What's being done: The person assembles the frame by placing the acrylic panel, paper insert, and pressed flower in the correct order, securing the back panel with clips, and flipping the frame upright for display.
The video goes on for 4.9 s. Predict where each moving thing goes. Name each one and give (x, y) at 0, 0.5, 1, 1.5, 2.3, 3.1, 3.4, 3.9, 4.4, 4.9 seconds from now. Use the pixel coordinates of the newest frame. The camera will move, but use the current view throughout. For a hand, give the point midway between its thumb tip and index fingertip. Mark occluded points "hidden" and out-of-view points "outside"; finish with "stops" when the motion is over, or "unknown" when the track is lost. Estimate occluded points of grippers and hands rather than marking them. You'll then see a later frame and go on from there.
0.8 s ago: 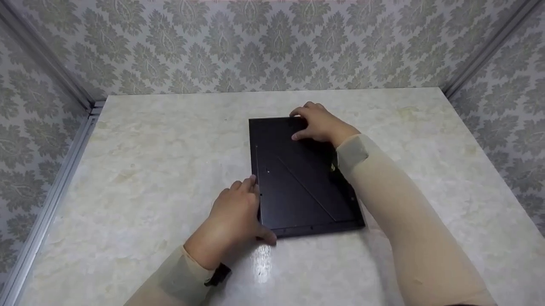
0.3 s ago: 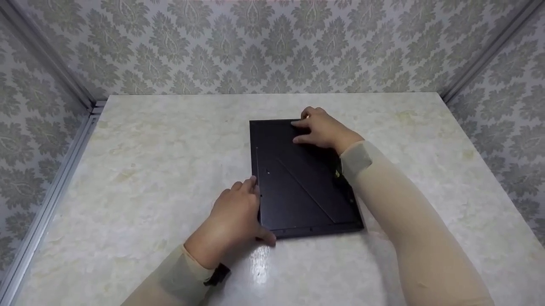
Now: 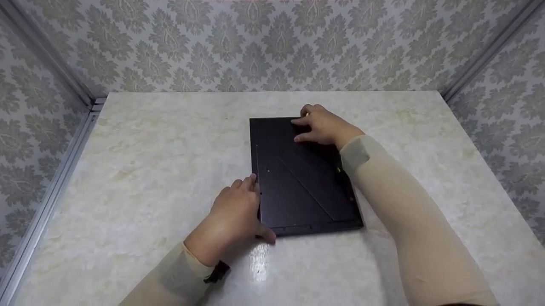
black picture frame with pressed flowers: (302, 172) (302, 172) (302, 172) (299, 172) (304, 166) (305, 132) (301, 108) (296, 100) (294, 104) (290, 114)
left hand: (262, 210) (263, 208) (257, 185) (256, 175) (256, 167) (254, 138) (245, 122) (237, 112) (235, 113) (234, 118)
right hand: (288, 129) (288, 129) (295, 153) (301, 171) (305, 164) (308, 140) (304, 125) (304, 120) (298, 133) (296, 148)

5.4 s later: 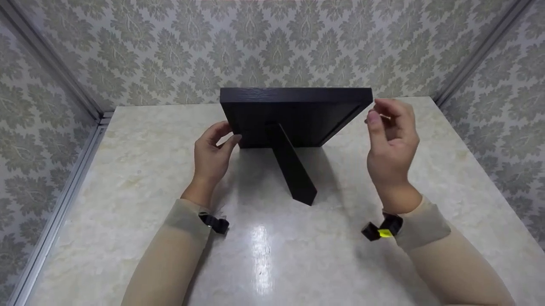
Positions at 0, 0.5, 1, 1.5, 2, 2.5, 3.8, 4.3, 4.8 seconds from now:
black picture frame with pressed flowers: (288, 122) (287, 122) (290, 122) (300, 124) (304, 134) (305, 136) (302, 139) (308, 140) hidden
left hand: (235, 127) (232, 128) (239, 143) (260, 166) (291, 188) (280, 170) (266, 123) (262, 127) unknown
right hand: (363, 109) (364, 93) (367, 76) (355, 58) (333, 51) (352, 53) (352, 144) (370, 138) unknown

